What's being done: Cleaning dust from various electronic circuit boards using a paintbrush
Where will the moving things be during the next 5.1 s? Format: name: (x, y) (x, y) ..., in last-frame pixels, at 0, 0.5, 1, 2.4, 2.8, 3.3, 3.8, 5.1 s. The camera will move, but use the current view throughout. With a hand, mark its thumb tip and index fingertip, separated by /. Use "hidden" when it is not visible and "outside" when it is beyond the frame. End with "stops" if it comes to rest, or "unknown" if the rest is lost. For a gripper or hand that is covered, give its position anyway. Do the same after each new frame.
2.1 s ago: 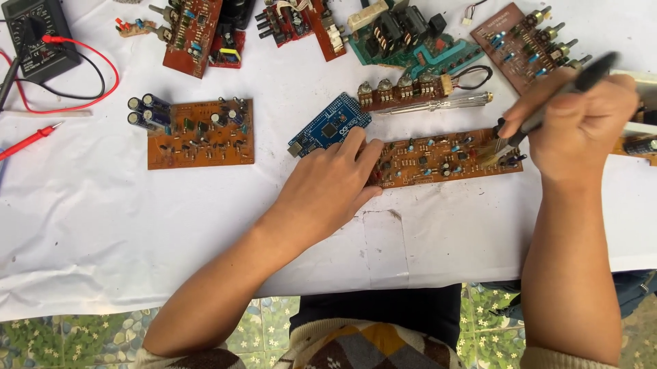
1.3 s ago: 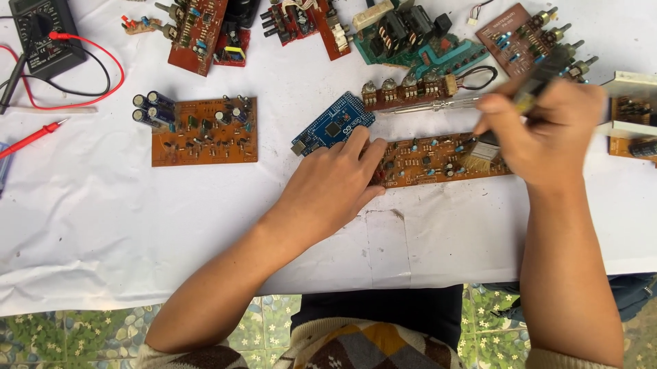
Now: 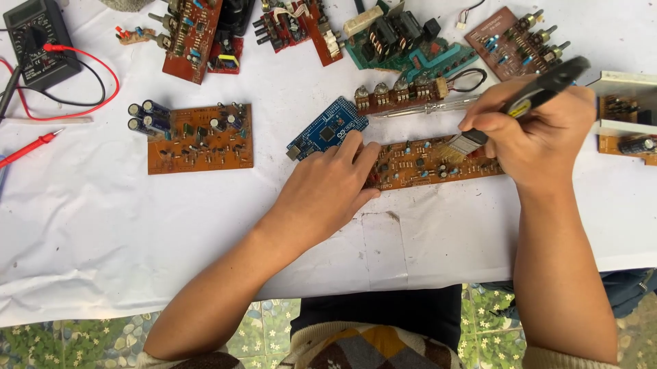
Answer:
black-handled paintbrush: (509, 111) (507, 91) (495, 100) (478, 100) (513, 94) (518, 96) (508, 113) (471, 126)
right hand: (469, 120)/(474, 113) (480, 88)/(471, 108) (468, 96)/(469, 113) (466, 76)/(462, 70) (497, 61)/(495, 62) (501, 80)/(506, 88) (468, 105)/(485, 107) (418, 137)/(450, 140)

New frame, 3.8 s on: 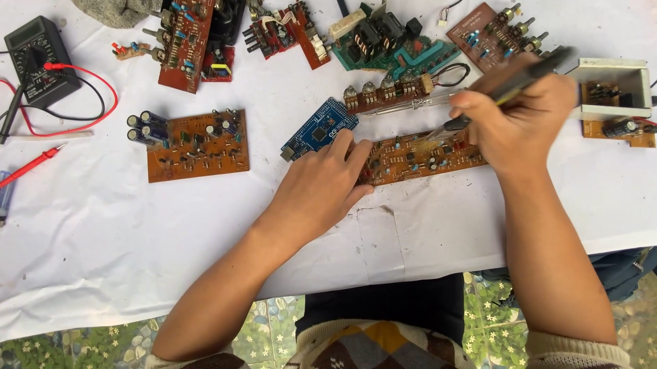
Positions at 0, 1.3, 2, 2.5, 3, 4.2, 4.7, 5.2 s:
black-handled paintbrush: (493, 100) (459, 115) (460, 119) (479, 105) (467, 116) (467, 118) (468, 108) (468, 101)
right hand: (454, 94)/(471, 96) (410, 128)/(439, 130) (414, 128)/(444, 136) (433, 95)/(449, 115) (427, 114)/(430, 123) (413, 129)/(446, 137) (414, 116)/(444, 125) (443, 85)/(444, 96)

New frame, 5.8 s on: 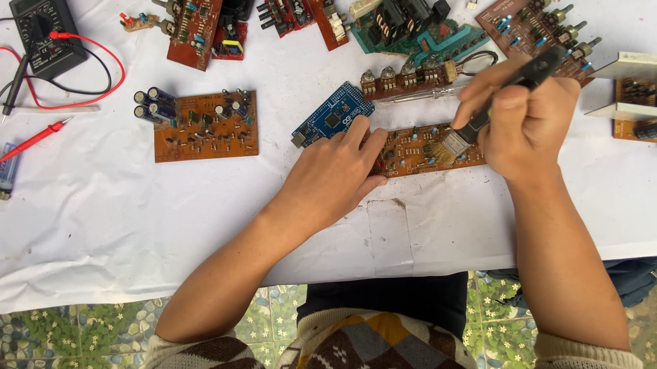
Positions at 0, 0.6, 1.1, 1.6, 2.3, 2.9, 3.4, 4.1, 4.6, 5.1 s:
black-handled paintbrush: (498, 105) (501, 112) (476, 122) (486, 113) (480, 103) (479, 115) (512, 141) (519, 166) (525, 170) (495, 160)
left hand: (378, 174)/(373, 130) (378, 174)/(372, 132) (378, 174)/(373, 131) (378, 173)/(373, 130) (379, 173)/(374, 131) (381, 184)/(383, 139) (375, 185)/(376, 137) (371, 170)/(382, 123) (373, 166)/(387, 119) (370, 166)/(376, 125)
right hand: (509, 90)/(467, 96) (521, 86)/(503, 102) (444, 124)/(457, 129) (455, 91)/(469, 85) (443, 84)/(477, 67) (454, 86)/(479, 92) (511, 130)/(498, 131) (499, 170)/(508, 164) (503, 178)/(513, 167) (474, 152)/(497, 145)

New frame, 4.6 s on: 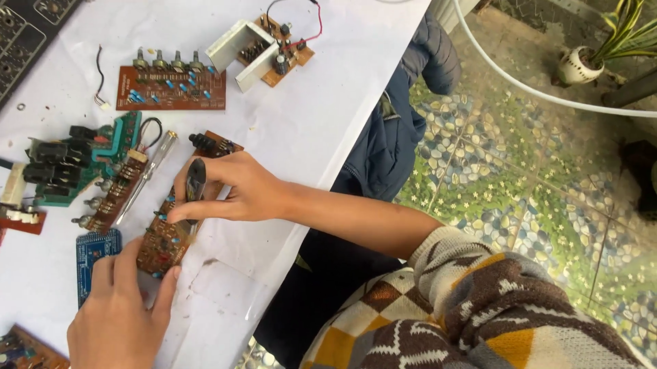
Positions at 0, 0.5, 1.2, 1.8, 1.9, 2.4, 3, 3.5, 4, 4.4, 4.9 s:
black-handled paintbrush: (193, 200) (184, 208) (197, 225) (183, 216) (182, 216) (169, 208) (174, 203) (176, 212) (144, 211) (123, 200) (116, 208)
left hand: (168, 277)/(133, 243) (156, 285)/(117, 262) (158, 282)/(120, 263) (159, 282)/(118, 264) (161, 281)/(118, 264) (159, 280)/(122, 262) (161, 280)/(122, 264) (158, 281)/(122, 265) (166, 277)/(86, 258) (172, 276)/(71, 260) (173, 272)/(67, 257)
right hand: (182, 221)/(186, 206) (167, 218)/(176, 199) (186, 255)/(193, 215) (157, 241)/(167, 214) (155, 235)/(162, 216) (145, 222)/(150, 211) (151, 214)/(158, 203) (154, 221)/(159, 207) (119, 220)/(132, 212) (94, 207)/(152, 222) (99, 226)/(104, 223)

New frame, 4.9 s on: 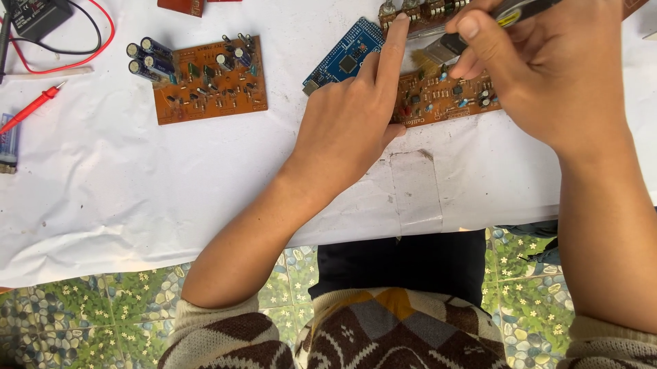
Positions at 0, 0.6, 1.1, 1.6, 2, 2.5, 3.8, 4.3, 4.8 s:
black-handled paintbrush: (503, 18) (480, 30) (473, 50) (472, 58) (485, 61) (477, 55) (453, 93) (457, 71) (455, 68)
right hand: (464, 19)/(467, 21) (454, 36)/(450, 25) (452, 71)/(450, 54) (461, 69)/(455, 59) (470, 71)/(474, 58) (454, 77)/(468, 41) (442, 114)/(445, 90) (438, 86)/(444, 64) (443, 84)/(442, 73)

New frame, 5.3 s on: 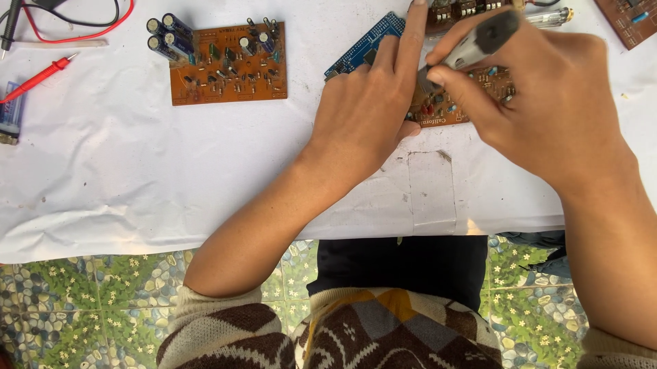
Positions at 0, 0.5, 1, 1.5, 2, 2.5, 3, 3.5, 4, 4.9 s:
black-handled paintbrush: (462, 55) (470, 44) (466, 53) (451, 84) (494, 78) (493, 81) (504, 62) (526, 47) (528, 51) (559, 29)
left hand: (414, 121)/outside (410, 117)/(418, 4) (411, 130)/(416, 9) (411, 133)/(419, 9) (409, 135)/(419, 13) (411, 132)/(417, 12) (409, 135)/(416, 14) (412, 135)/(421, 17) (411, 136)/(421, 19) (415, 130)/(419, 14)
right hand: (435, 71)/(444, 42) (436, 58)/(457, 34) (429, 70)/(450, 43) (438, 92)/(453, 68) (462, 94)/(477, 48) (475, 105)/(482, 100) (486, 85)/(477, 83) (505, 56)/(530, 97) (500, 64)/(516, 44) (534, 32)/(552, 22)

